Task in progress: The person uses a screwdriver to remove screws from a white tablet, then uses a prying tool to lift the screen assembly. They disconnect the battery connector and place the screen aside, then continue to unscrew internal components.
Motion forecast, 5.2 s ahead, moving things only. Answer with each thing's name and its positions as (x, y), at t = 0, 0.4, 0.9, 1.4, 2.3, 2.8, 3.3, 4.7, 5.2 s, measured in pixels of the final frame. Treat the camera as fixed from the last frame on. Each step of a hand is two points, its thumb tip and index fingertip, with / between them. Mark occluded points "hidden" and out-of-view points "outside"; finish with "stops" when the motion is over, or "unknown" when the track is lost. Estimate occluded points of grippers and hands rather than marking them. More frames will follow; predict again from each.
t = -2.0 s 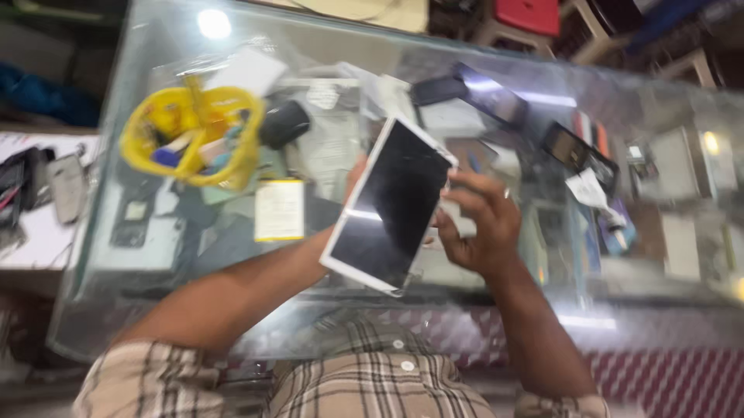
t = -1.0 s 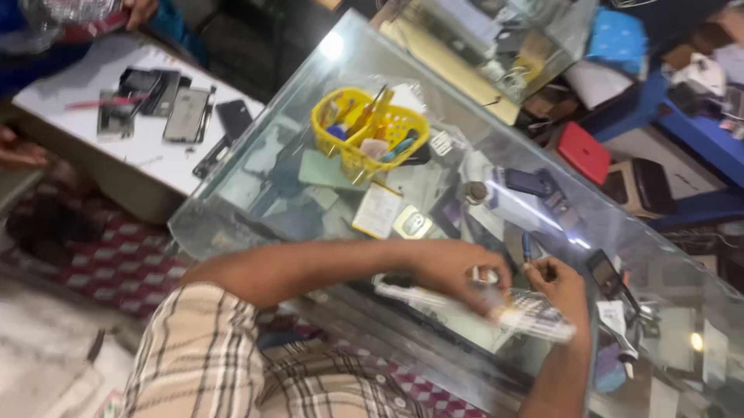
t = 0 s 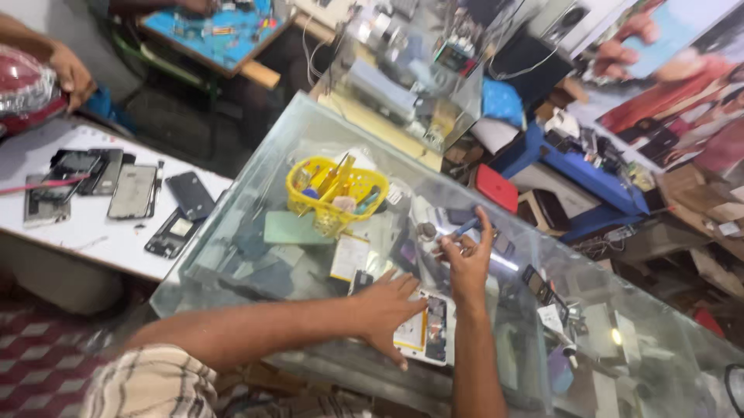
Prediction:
white tablet: (407, 322) (394, 324) (381, 318) (380, 322) (389, 314) (387, 314) (385, 318) stops
blue-handled screwdriver: (462, 230) (448, 247) (400, 265) (380, 273) (395, 250) (383, 261) (391, 258) (380, 259) (369, 261)
left hand: (399, 366)/(423, 302) (357, 354)/(399, 301) (340, 302)/(354, 273) (335, 301)/(347, 277) (365, 284)/(359, 268) (362, 284)/(357, 270) (357, 283)/(351, 273) (352, 278)/(344, 272) (350, 281)/(346, 271)
right hand: (443, 242)/(477, 211) (429, 257)/(460, 227) (381, 276)/(415, 252) (365, 282)/(392, 260) (383, 258)/(408, 233) (380, 268)/(397, 246) (378, 267)/(407, 241) (364, 270)/(389, 243) (361, 271)/(382, 244)

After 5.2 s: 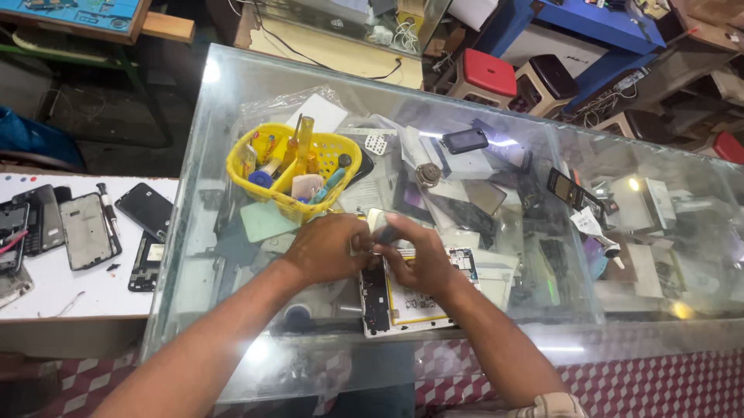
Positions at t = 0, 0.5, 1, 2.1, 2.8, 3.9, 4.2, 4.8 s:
white tablet: (416, 291) (417, 293) (413, 303) (413, 302) (415, 298) (415, 302) (417, 301) (402, 308)
blue-handled screwdriver: (385, 236) (391, 240) (394, 252) (423, 230) (405, 241) (382, 256) (383, 250) (365, 255)
left hand: (370, 259)/(362, 249) (370, 261)/(361, 251) (367, 284)/(358, 253) (368, 288)/(360, 271) (356, 292)/(356, 290) (368, 274)/(362, 269) (359, 273)/(358, 271) (349, 274)/(350, 271)
right hand: (378, 247)/(393, 215) (385, 251)/(401, 222) (388, 263)/(402, 233) (418, 236)/(446, 204) (392, 254)/(412, 217) (372, 273)/(394, 243) (372, 268)/(389, 236) (360, 276)/(373, 239)

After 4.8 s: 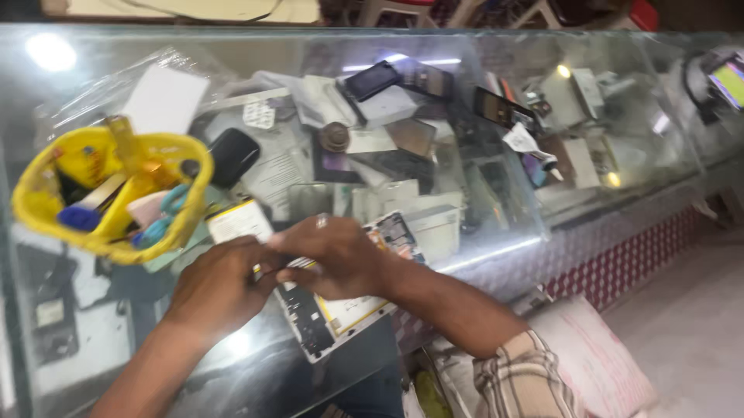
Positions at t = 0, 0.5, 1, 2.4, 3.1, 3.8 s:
white tablet: (346, 290) (356, 279) (367, 265) (356, 276) (356, 279) (361, 264)
blue-handled screwdriver: (277, 258) (310, 240) (324, 194) (302, 201) (318, 197) (334, 179)
left hand: (275, 273)/(277, 269) (292, 262)/(287, 253) (312, 250)/(313, 228) (291, 244)/(292, 246) (289, 277)/(288, 277) (309, 267)/(304, 269)
right hand: (281, 280)/(276, 240) (309, 250)/(310, 227) (322, 208)/(314, 168) (299, 227)/(282, 178) (302, 224)/(297, 167) (320, 190)/(327, 147)

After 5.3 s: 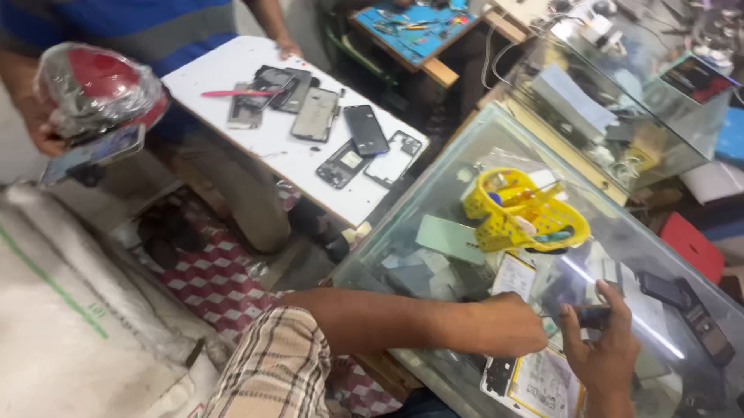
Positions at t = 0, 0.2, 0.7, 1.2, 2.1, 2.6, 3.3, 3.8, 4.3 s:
white tablet: (541, 381) (544, 375) (540, 374) (538, 376) (533, 391) (533, 394) outside outside outside
blue-handled screwdriver: (588, 317) (582, 311) (584, 314) (573, 312) (573, 324) hidden hidden outside outside
yellow plastic tool basket: (525, 212) (525, 212) (525, 212) (525, 212) (525, 212) (541, 255) (650, 363) outside outside
white battery with yellow edges: (513, 278) (513, 278) (513, 278) (513, 278) (513, 278) (513, 278) outside outside outside
white rectangular card: (544, 181) (544, 181) (544, 181) (544, 181) (544, 181) (544, 181) (544, 181) (544, 181) (555, 193)
left hand: (522, 344)/(511, 339) (515, 334)/(515, 330) (514, 324)/(520, 321) (515, 340)/(520, 319) (455, 259)/(480, 156) (494, 270)/(507, 212) (602, 378)/(619, 310) outside/(718, 379) (626, 274)/(595, 207)
right hand: (563, 304)/(602, 282) (562, 309)/(597, 285) (563, 308)/(598, 284) (557, 308)/(593, 283) (528, 346)/(558, 315) outside/(547, 380) outside outside outside

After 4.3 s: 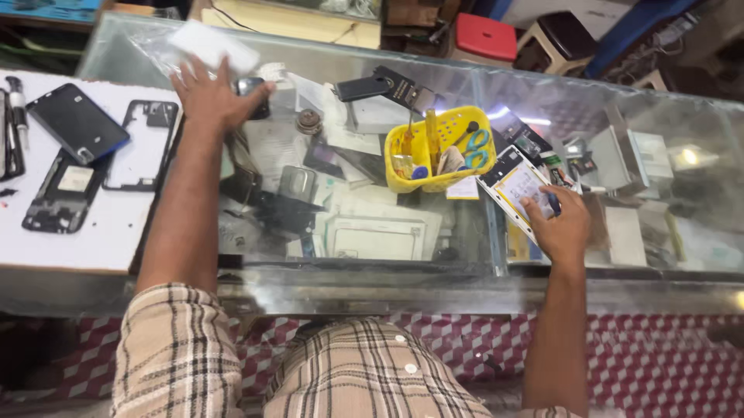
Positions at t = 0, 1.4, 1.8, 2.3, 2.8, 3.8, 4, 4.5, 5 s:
white tablet: (525, 195) (531, 197) (521, 197) (528, 197) (544, 195) (554, 241) (563, 240) (588, 234) (595, 242)
blue-handled screwdriver: (553, 203) (576, 210) (549, 204) (543, 209) (575, 200) hidden hidden (682, 240) (648, 220)
clear plastic bag: (180, 56) (406, 107) (400, 112) (400, 112) (400, 112) (400, 112) (400, 112) hidden hidden
white rectangular card: (214, 46) (447, 115) stops
black rounded case: (252, 98) hidden hidden hidden hidden hidden hidden (462, 146) (462, 146)
left hand: (284, 79)/(223, 33) (432, 80)/(428, 70) (366, 259)/(384, 232) (383, 326)/(396, 303) (389, 321)/(393, 304) (500, 271)/(517, 229) (515, 278)/(531, 216) (562, 276)/(554, 214) (556, 274)/(562, 219)
right hand: (525, 202)/(543, 190) (566, 192)/(576, 188) (548, 215)/(551, 196) (542, 208)/(548, 192) (569, 205)/(573, 190) (583, 289)/(576, 234) (605, 286)/(606, 237) (672, 239)/(668, 231) (632, 223)/(676, 217)

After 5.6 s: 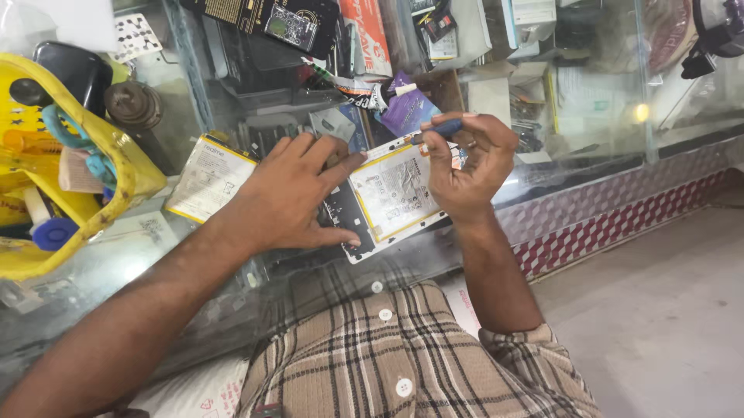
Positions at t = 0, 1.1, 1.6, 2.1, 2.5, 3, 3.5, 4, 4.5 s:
blue-handled screwdriver: (439, 130) (400, 124) (398, 116) (402, 123) (399, 126) (408, 124) (398, 123) stops
left hand: (356, 245)/(360, 157) (365, 241)/(375, 150) (363, 241)/(370, 150) (365, 236)/(374, 149) (366, 193)/(366, 150) (370, 193)/(373, 151) stops
right hand: (429, 134)/(470, 120) (384, 139)/(419, 111) (380, 134)/(423, 105) (387, 142)/(417, 107) (382, 140)/(398, 101) (389, 142)/(421, 109) (376, 145)/(408, 107) (375, 142)/(411, 100) (378, 139)/(404, 103)

